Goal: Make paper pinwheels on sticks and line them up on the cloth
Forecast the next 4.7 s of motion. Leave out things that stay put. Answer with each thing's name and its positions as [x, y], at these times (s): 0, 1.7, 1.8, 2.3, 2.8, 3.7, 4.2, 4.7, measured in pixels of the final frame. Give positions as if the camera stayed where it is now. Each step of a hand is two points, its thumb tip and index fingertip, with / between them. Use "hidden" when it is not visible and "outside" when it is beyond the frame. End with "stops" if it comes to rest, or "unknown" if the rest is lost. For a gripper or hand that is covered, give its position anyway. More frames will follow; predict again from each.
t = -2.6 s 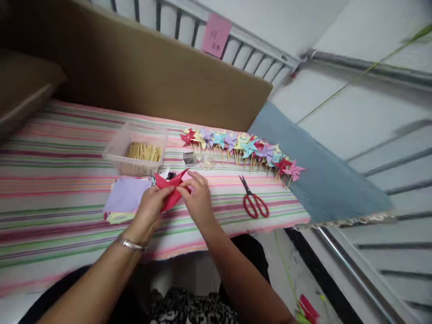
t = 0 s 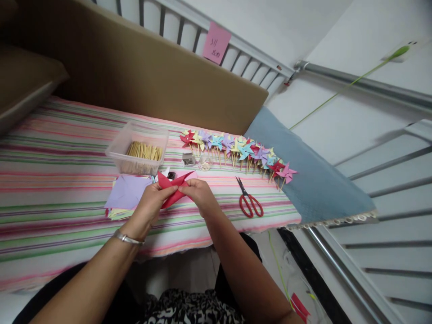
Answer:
red paper pinwheel: [173, 187] [162, 179] [162, 178] [169, 185] [169, 184] [170, 185] stops
left hand: [181, 186]/[178, 185] [166, 176]/[162, 175] [166, 177]/[163, 175] [174, 181]/[172, 181] [174, 182]/[173, 183] [175, 182]/[174, 182] [179, 185]/[178, 181] [180, 186]/[178, 183]
right hand: [179, 187]/[183, 191] [187, 187]/[188, 188] [190, 187]/[189, 190] [177, 186]/[176, 187] [176, 185]/[174, 185] [177, 186]/[175, 187] [180, 183]/[180, 185] [181, 184]/[181, 186]

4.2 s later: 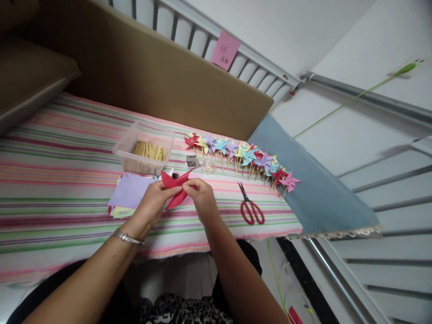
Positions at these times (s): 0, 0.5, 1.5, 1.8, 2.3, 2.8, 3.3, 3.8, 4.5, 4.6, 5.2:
red paper pinwheel: [176, 187] [178, 188] [177, 186] [181, 190] [194, 211] [191, 209] [192, 209] [188, 200] [186, 202] [184, 201] [181, 200]
left hand: [183, 187]/[182, 183] [185, 188]/[182, 185] [185, 187]/[183, 184] [184, 190]/[183, 191] [190, 215]/[192, 216] [186, 215]/[191, 217] [188, 211]/[191, 212] [189, 199]/[190, 201] [182, 198]/[182, 199] [180, 197]/[181, 198] [177, 196]/[179, 195]
right hand: [185, 185]/[184, 186] [185, 186]/[186, 188] [185, 188]/[187, 182] [199, 167]/[201, 166] [158, 148]/[151, 150] [137, 159]/[139, 160] [148, 140]/[152, 144] [201, 181]/[196, 174] [194, 194]/[187, 192] [193, 195]/[185, 192] [191, 199]/[183, 194]

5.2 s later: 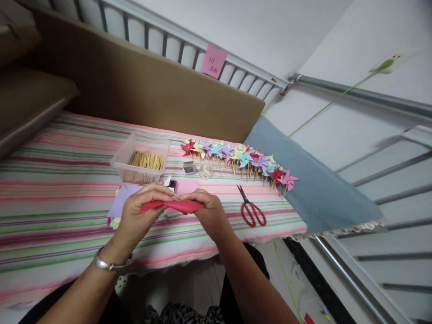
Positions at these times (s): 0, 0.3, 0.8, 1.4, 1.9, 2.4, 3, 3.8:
red paper pinwheel: [177, 206] [176, 207] [175, 206] [176, 202] [176, 201] [164, 191] [171, 188] [205, 200]
thin wooden stick: hidden hidden hidden hidden hidden [185, 203] [187, 205] [221, 221]
left hand: [172, 203]/[174, 202] [173, 203]/[174, 202] [171, 201]/[173, 202] [170, 200]/[168, 202] [171, 199]/[168, 201] [167, 191]/[159, 178] [169, 186]/[165, 179] [184, 200]/[189, 193]
right hand: [187, 204]/[178, 200] [186, 205]/[177, 201] [184, 205]/[176, 201] [183, 204]/[178, 206] [183, 204]/[176, 203] [187, 208]/[183, 204] [191, 211]/[192, 217] [228, 230]/[230, 236]

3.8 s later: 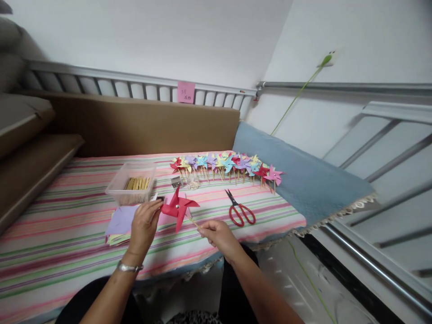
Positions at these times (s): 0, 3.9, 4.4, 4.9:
red paper pinwheel: [178, 207] [284, 178] stops
thin wooden stick: [194, 222] [281, 190] stops
right hand: [199, 228]/[202, 234] [281, 193]/[283, 193] [285, 197]/[286, 197] [239, 204]/[236, 202]

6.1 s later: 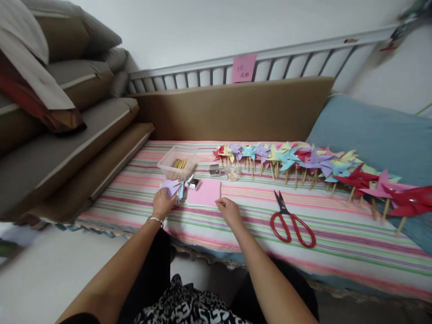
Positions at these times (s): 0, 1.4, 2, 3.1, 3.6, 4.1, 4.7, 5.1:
purple paper square: [171, 187] [169, 189] [170, 189] [200, 198] [215, 209] [216, 218] stops
left hand: [175, 194]/[170, 188] [167, 197]/[166, 193] [166, 199]/[169, 196] [194, 204]/[192, 200] [210, 208]/[209, 206] [210, 207]/[207, 211] [208, 206]/[204, 207] [207, 205]/[204, 207]
right hand: [218, 203]/[214, 203] [223, 205]/[219, 206] [223, 207]/[219, 207] [224, 197]/[219, 197] [217, 209]/[216, 205] [214, 214]/[212, 207] stops

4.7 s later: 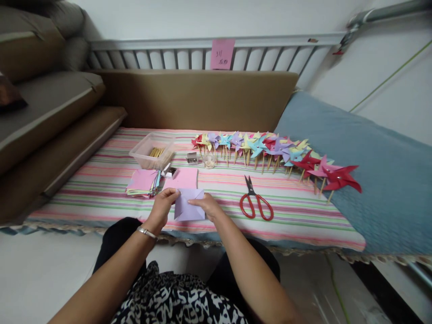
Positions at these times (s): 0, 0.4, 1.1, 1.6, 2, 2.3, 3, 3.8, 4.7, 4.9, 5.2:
purple paper square: [189, 204] [190, 205] [188, 203] [162, 195] [160, 191] [158, 188] [149, 186] [154, 189] [158, 191] stops
red-handled scissors: [254, 200] [254, 200] [254, 200] [255, 198] [251, 198] [244, 185] [188, 232] stops
left hand: [182, 193]/[178, 195] [181, 192]/[178, 195] [188, 201]/[188, 201] [163, 196]/[161, 192] unknown
right hand: [188, 202]/[187, 196] [188, 202]/[187, 196] [190, 197]/[190, 198] [249, 199]/[251, 193] [249, 202]/[255, 192] [237, 187]/[237, 186] [176, 232]/[180, 228] [176, 230]/[179, 231] stops

